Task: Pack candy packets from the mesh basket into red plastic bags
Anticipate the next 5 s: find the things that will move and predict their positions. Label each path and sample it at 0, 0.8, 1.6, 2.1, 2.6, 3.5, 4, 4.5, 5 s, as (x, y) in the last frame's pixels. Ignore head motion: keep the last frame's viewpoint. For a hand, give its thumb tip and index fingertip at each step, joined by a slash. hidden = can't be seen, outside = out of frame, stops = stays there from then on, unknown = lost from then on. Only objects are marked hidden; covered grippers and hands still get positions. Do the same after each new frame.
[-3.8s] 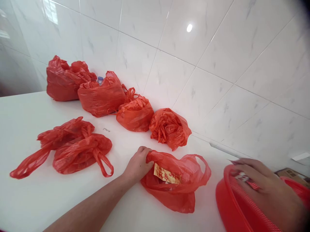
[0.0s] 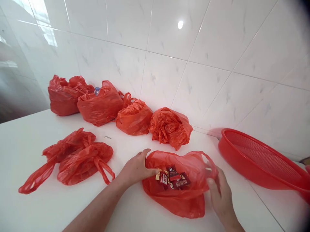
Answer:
red plastic bag with candy: (177, 185) (172, 171) (167, 170) (170, 175) (172, 174) (175, 180) (176, 181) (176, 180) (205, 163)
left hand: (155, 169)/(151, 150) (149, 154)/(145, 149) (145, 151)/(142, 154) (146, 149)/(143, 155) (150, 151)/(150, 148) (152, 155)/(152, 155) (147, 151)/(154, 152) (149, 150)/(150, 154) (184, 95)/(178, 106)
right hand: (208, 175)/(206, 164) (207, 175)/(202, 172) (198, 174)/(196, 176) (199, 177)/(195, 178) (201, 173)/(196, 171) (204, 176)/(200, 174) (206, 177)/(203, 176) (204, 176)/(204, 174) (279, 157)/(273, 159)

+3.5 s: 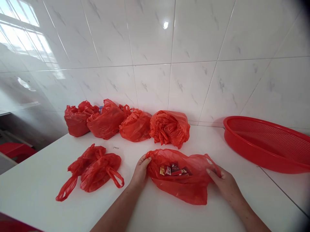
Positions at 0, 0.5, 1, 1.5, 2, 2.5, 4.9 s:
red plastic bag with candy: (178, 177) (179, 178) (179, 177) (186, 158) (178, 161) (182, 157) (175, 171)
left hand: (152, 158)/(153, 158) (148, 154)/(155, 154) (149, 153)/(151, 157) (155, 106)/(154, 115) (146, 157)/(141, 139) (168, 140)/(169, 140) (175, 154)/(175, 155)
right hand: (208, 170)/(205, 169) (209, 170)/(208, 170) (208, 170)/(209, 168) (264, 140)/(261, 143) (235, 171)/(221, 145) (201, 144)/(201, 147) (174, 162)/(178, 164)

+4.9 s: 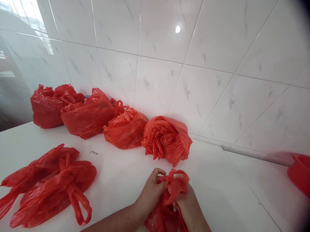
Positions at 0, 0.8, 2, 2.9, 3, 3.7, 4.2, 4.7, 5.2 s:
red plastic bag with candy: (168, 206) (176, 205) (178, 211) (182, 212) (183, 212) (180, 206) (125, 173) (77, 152) (77, 152)
left hand: (171, 179)/(169, 178) (162, 182)/(167, 183) (172, 187)/(169, 187) (168, 192)/(169, 193) (168, 194)/(168, 196) (183, 223)/(182, 187) (123, 166)/(128, 157) (115, 162)/(119, 151) (170, 159)/(177, 145)
right hand: (167, 189)/(172, 194) (188, 178)/(179, 176) (180, 186)/(178, 182) (191, 177)/(194, 176) (194, 176)/(196, 176) (179, 189)/(179, 189) (175, 184)/(174, 186) (177, 184)/(175, 188) (180, 180)/(177, 184)

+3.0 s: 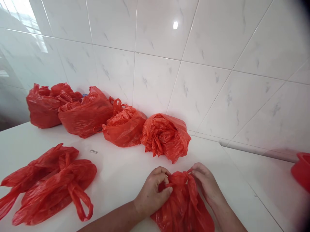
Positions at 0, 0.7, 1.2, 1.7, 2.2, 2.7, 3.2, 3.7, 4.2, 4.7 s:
red plastic bag with candy: (182, 206) (179, 200) (126, 170) (76, 151) stops
empty red plastic bag: hidden hidden hidden hidden hidden (185, 158) (184, 170) (193, 185) (188, 196) (194, 175)
left hand: (168, 190)/(167, 191) (183, 216)/(181, 182) (123, 163)/(128, 155) (115, 160)/(119, 149) (169, 156)/(176, 142) (177, 173)/(182, 177) (175, 149)/(174, 139) (173, 156)/(173, 150) (167, 182)/(183, 171) (170, 170)/(173, 173)
right hand: (193, 172)/(194, 171) (179, 185)/(178, 184) (175, 180)/(174, 181) (176, 179)/(175, 183) (179, 176)/(176, 180) (185, 167)/(183, 163) (193, 183)/(194, 181) (208, 176)/(200, 186) (206, 191)/(202, 192) (230, 173)/(215, 166)

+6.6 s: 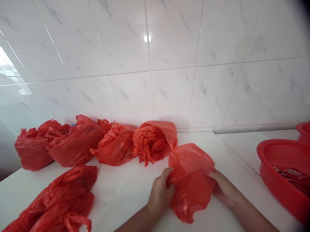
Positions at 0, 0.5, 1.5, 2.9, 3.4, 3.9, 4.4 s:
empty red plastic bag: (191, 180) (196, 194) (194, 196) (185, 186) (186, 207) (193, 213) (188, 201)
left hand: (172, 185)/(175, 171) (175, 186)/(170, 165) (166, 179)/(163, 169) (168, 193)/(171, 177) (181, 210)/(185, 208) outside (169, 207)/(170, 195)
right hand: (203, 170)/(198, 171) (202, 177)/(197, 175) (182, 205)/(186, 214) unknown

